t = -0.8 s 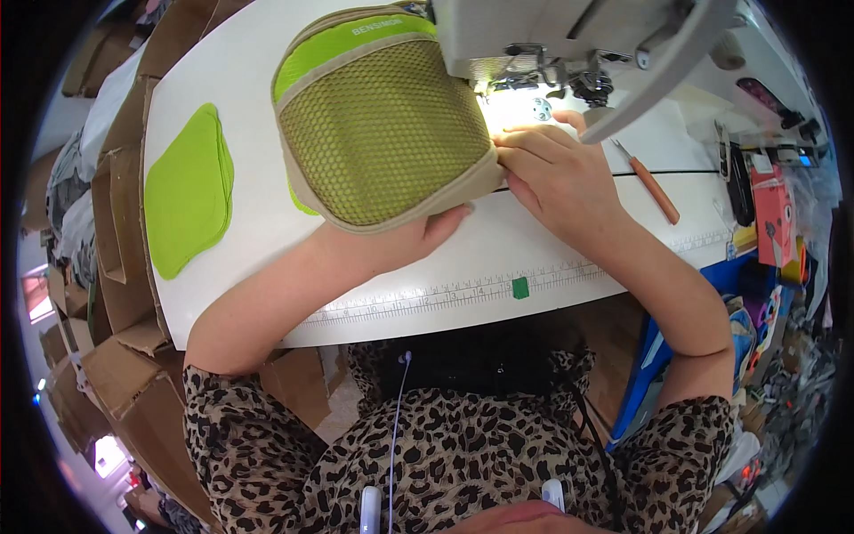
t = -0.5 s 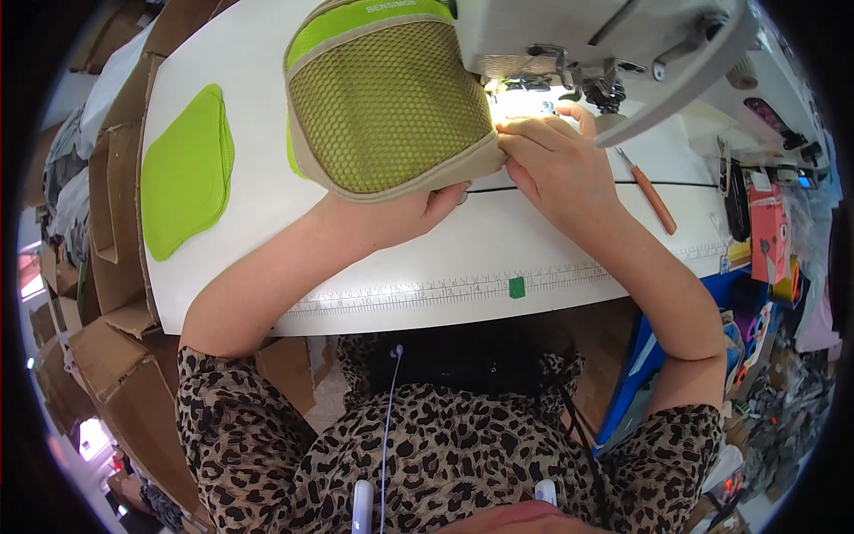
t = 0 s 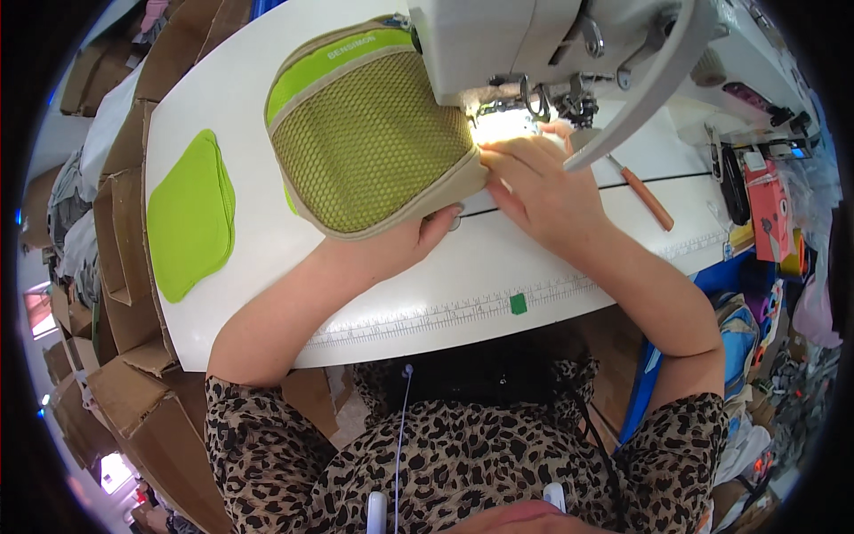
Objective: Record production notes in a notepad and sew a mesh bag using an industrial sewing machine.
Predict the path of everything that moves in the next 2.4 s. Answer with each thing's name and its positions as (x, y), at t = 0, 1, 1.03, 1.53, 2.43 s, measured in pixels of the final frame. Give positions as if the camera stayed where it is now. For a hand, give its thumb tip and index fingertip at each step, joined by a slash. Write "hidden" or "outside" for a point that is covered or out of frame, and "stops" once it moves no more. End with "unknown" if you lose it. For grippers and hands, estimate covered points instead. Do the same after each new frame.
green and beige mesh bag: (374, 129) (376, 124) (376, 127) (388, 140) (355, 154)
left hand: (455, 215)/(455, 173) (463, 213)/(456, 182) (462, 214)/(456, 182) (461, 208)/(461, 163) (470, 185)/(459, 119)
right hand: (499, 188)/(489, 164) (482, 171)/(483, 154) (481, 172)/(483, 154) (512, 143)/(508, 128) (513, 103)/(514, 106)

